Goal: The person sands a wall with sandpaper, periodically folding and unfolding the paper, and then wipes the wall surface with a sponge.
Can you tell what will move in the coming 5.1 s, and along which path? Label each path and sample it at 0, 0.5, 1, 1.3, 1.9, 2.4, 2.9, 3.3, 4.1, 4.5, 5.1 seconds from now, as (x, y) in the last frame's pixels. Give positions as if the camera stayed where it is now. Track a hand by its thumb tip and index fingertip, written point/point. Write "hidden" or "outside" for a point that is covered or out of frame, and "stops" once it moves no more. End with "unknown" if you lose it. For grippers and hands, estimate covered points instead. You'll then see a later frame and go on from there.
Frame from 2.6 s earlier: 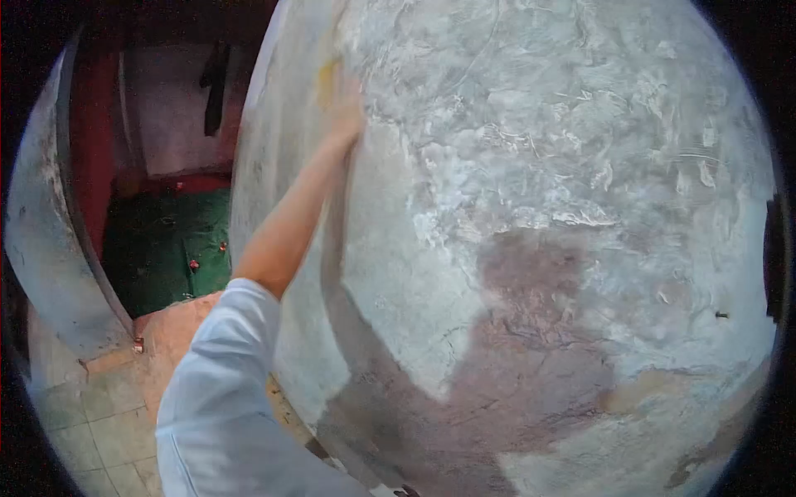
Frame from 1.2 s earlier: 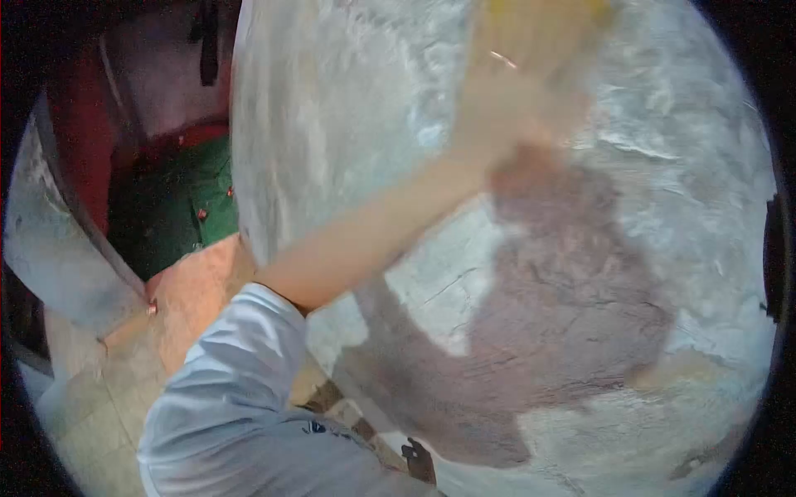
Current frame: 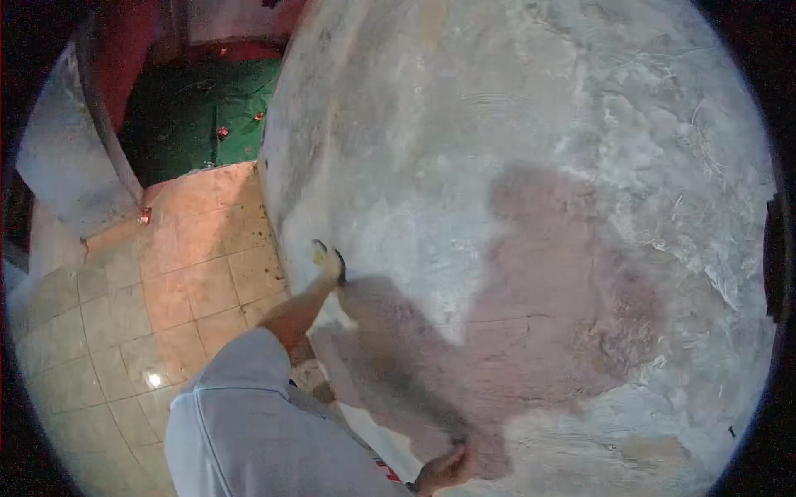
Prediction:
yellow-backed sandpaper sheet: (321, 253) (320, 210) (322, 156) (327, 107) (351, 66) (422, 17) (506, 186) outside (465, 33) outside hidden

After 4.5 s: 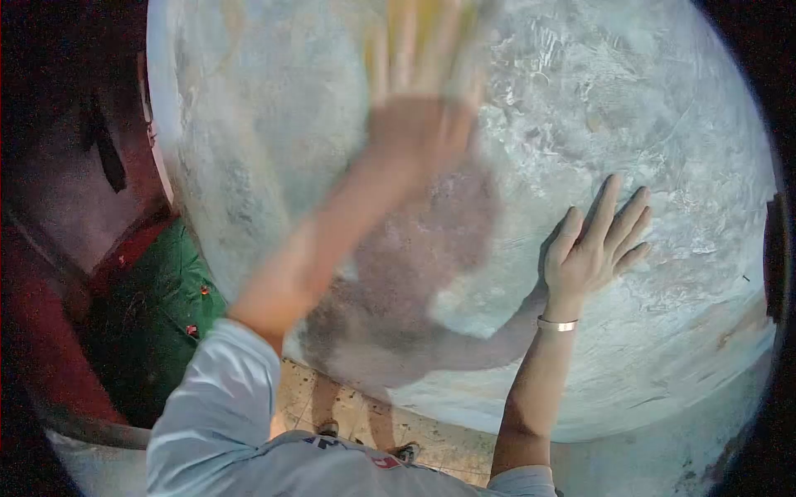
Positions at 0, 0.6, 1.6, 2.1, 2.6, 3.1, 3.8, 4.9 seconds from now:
yellow-backed sandpaper sheet: (420, 35) hidden (408, 257) (427, 231) (367, 6) hidden hidden outside

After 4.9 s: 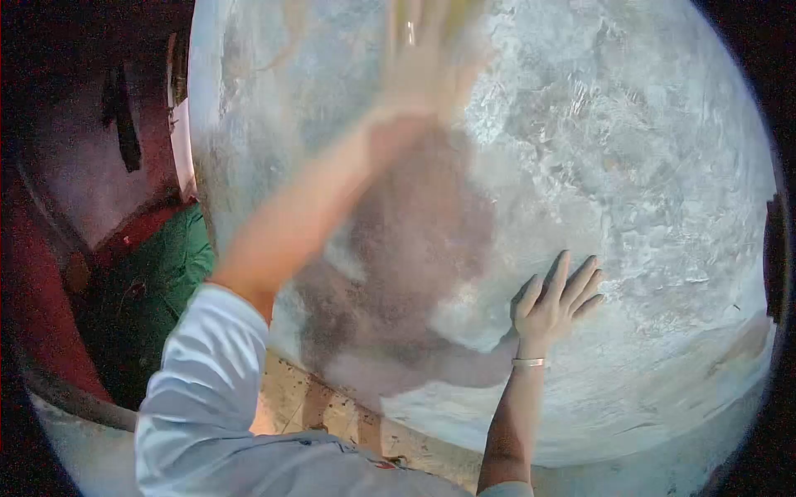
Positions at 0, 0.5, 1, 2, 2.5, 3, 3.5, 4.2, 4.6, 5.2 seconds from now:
yellow-backed sandpaper sheet: (429, 22) (400, 279) (318, 103) (283, 100) (371, 266) (393, 152) (357, 127) (299, 91) (265, 57) outside
left hand: (475, 63)/(470, 21) (401, 281)/(397, 247) (351, 144)/(343, 109) (316, 126)/(299, 89) (390, 286)/(377, 247) (419, 202)/(427, 164) outside (339, 115)/(318, 85) (298, 78)/(283, 47) (339, 12)/outside

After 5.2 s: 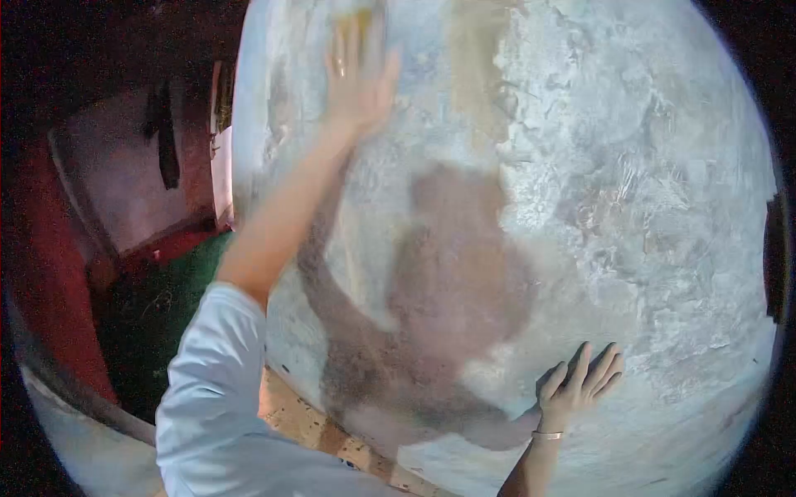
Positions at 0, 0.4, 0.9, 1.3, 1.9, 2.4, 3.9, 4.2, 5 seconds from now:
yellow-backed sandpaper sheet: (354, 35) (386, 126) outside (406, 104) (460, 337) (516, 212) (589, 389) (635, 202) (488, 452)
left hand: (386, 71)/(380, 36) (410, 164)/(401, 115) outside (423, 156)/(430, 115) (458, 356)/(478, 335) (516, 276)/(532, 240) (570, 357)/(595, 344) (631, 270)/(654, 231) (473, 451)/(477, 441)
right hand: (571, 363)/(591, 341) (569, 360)/(592, 338) (523, 340)/(537, 313) (490, 350)/(491, 319) (497, 370)/(508, 354) (496, 380)/(513, 361) (508, 428)/(529, 413) (530, 464)/(552, 452) outside/(484, 483)

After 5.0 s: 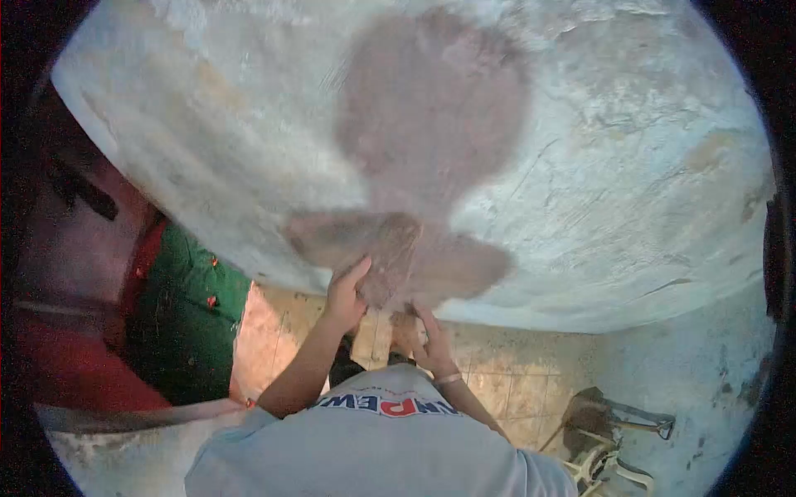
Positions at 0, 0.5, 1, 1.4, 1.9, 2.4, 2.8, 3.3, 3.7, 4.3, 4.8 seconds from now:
yellow-backed sandpaper sheet: (391, 261) (405, 272) (407, 296) (422, 287) (423, 306) (400, 292) (616, 121) (317, 144) (263, 9) (238, 111) (233, 165)
left hand: (365, 264)/(373, 252) (371, 281)/(391, 268) (367, 276)/(387, 273) (380, 280)/(381, 282) (401, 298)/(390, 303) (362, 283)/(355, 284) (277, 266)/(285, 269) (234, 260)/(247, 263) (225, 248)/(238, 250) (233, 254)/(246, 256) (234, 259)/(251, 260)
right hand: (410, 331)/(417, 303) (429, 294)/(411, 289) (442, 299)/(423, 295) (476, 312)/(443, 288) (411, 322)/(420, 294) (404, 313)/(402, 291) (565, 140)/(598, 112) (311, 160)/(301, 125) (255, 3)/outside outside (257, 154)/(227, 144)

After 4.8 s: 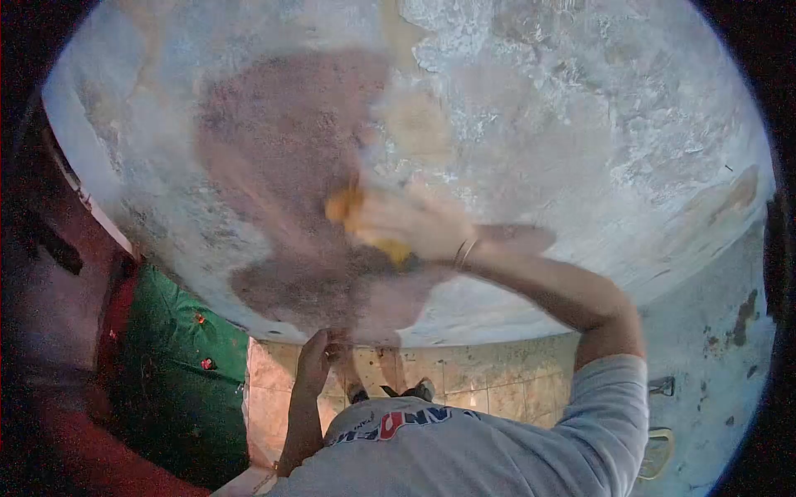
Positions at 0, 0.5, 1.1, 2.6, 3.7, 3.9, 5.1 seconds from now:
yellow-backed sandpaper sheet: (368, 226) (347, 224) (451, 131) (519, 267) (595, 220) (577, 258) (619, 73)
left hand: (322, 332)/(339, 329) (326, 325)/(344, 322) (324, 335)/(338, 332) (436, 321)/(440, 318) (569, 210)/(562, 174) (564, 216)/(559, 180) (486, 254)/(444, 224)
right hand: (399, 216)/(363, 200) (384, 218)/(352, 199) (462, 159)/(451, 115) (531, 275)/(522, 262) (579, 243)/(592, 224) (569, 267)/(577, 250) (631, 109)/(632, 71)

